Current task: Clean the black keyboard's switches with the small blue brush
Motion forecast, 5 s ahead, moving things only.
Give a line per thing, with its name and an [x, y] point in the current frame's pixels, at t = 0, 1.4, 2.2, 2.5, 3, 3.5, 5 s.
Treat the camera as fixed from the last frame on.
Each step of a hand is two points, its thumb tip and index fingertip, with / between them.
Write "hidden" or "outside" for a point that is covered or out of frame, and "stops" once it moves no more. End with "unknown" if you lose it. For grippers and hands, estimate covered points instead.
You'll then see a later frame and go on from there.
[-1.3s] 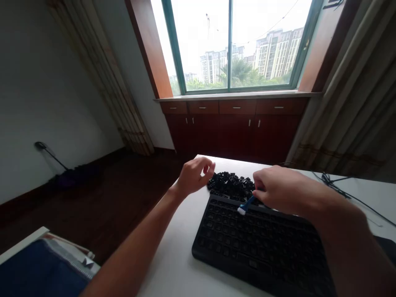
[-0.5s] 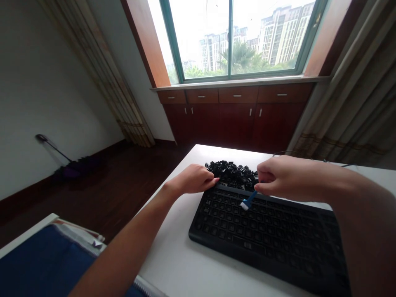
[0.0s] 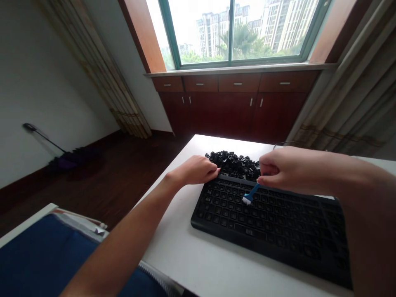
small blue brush: [254, 191] [249, 194] [265, 208] [266, 223] [267, 194] hidden [261, 172]
left hand: [220, 170]/[206, 177] [213, 166]/[203, 175] [215, 166]/[202, 176] [215, 167]/[203, 176] [215, 166]/[203, 174] [219, 163]/[207, 171] [219, 162]/[205, 168]
right hand: [261, 181]/[274, 185] [262, 194]/[262, 198] [280, 196]/[281, 205] [281, 206]/[280, 216] [277, 190]/[274, 194] unknown

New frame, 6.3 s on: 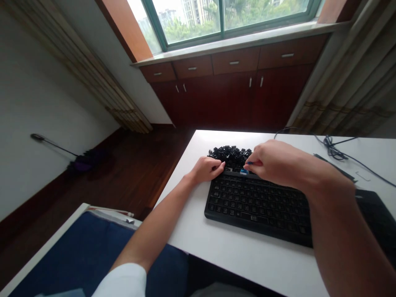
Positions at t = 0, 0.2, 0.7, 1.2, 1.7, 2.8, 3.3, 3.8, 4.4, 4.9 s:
small blue brush: [246, 169] [247, 178] [237, 173] [269, 168] [267, 173] [288, 177] [262, 183] [262, 188] [263, 194] [250, 200]
right hand: [247, 167]/[257, 174] [249, 171]/[265, 178] [238, 165]/[256, 172] [269, 160]/[282, 167] [269, 165]/[269, 170] [287, 175]/[289, 178] [261, 180]/[263, 182] [286, 172]/[288, 174] [261, 188]/[271, 185] [251, 192]/[262, 189]

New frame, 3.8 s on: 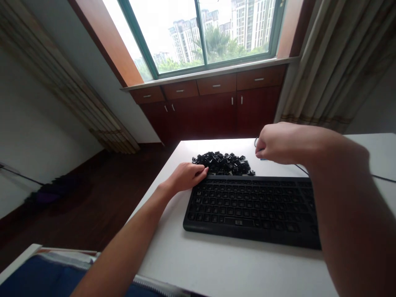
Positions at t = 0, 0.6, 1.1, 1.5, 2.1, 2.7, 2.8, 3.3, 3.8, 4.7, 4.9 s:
small blue brush: [237, 177] [237, 183] [223, 190] [222, 182] [231, 194] [228, 187] [231, 188] [235, 193] [233, 194] [232, 184] [230, 198]
right hand: [258, 159]/[261, 161] [233, 175]/[245, 173] [222, 180]/[235, 178] [221, 175]/[234, 174] [227, 182]/[243, 181] [225, 180]/[241, 178] [227, 181]/[240, 179] [233, 186]/[242, 182] [230, 184]/[242, 179] [231, 177]/[241, 176] [226, 188]/[241, 184]

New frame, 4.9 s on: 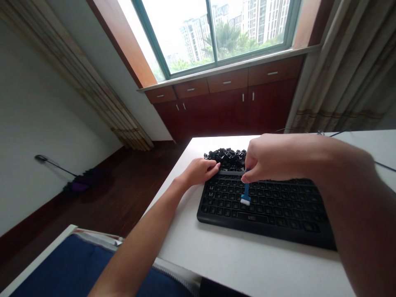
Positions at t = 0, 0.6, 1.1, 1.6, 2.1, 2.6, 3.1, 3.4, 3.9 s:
small blue brush: [246, 190] [244, 187] [241, 182] [242, 181] [242, 181] [248, 170] [254, 161] [248, 177] [255, 181]
right hand: [243, 179]/[258, 177] [243, 178]/[249, 173] [241, 173]/[246, 171] unknown

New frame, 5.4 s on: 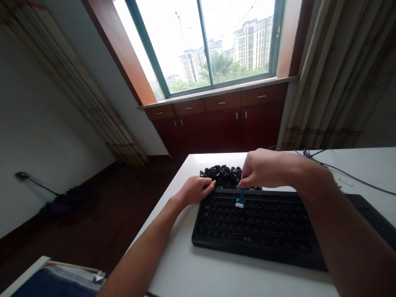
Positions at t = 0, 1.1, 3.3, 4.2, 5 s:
small blue brush: [241, 195] [244, 203] hidden [253, 188] [248, 187]
right hand: [244, 188]/[252, 189] [248, 193]/[249, 196] unknown

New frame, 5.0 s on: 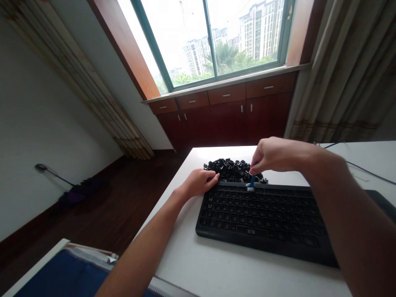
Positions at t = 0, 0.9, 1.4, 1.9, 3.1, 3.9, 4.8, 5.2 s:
small blue brush: [252, 180] [252, 179] [250, 179] [269, 194] [274, 188] [273, 194] [274, 197] [274, 200]
right hand: [253, 174]/[255, 172] [250, 173]/[253, 172] [244, 173]/[247, 174] [288, 208]/[277, 200] [279, 206]/[271, 195] [284, 199]/[275, 186] [283, 207]/[271, 192] [290, 200]/[272, 190]

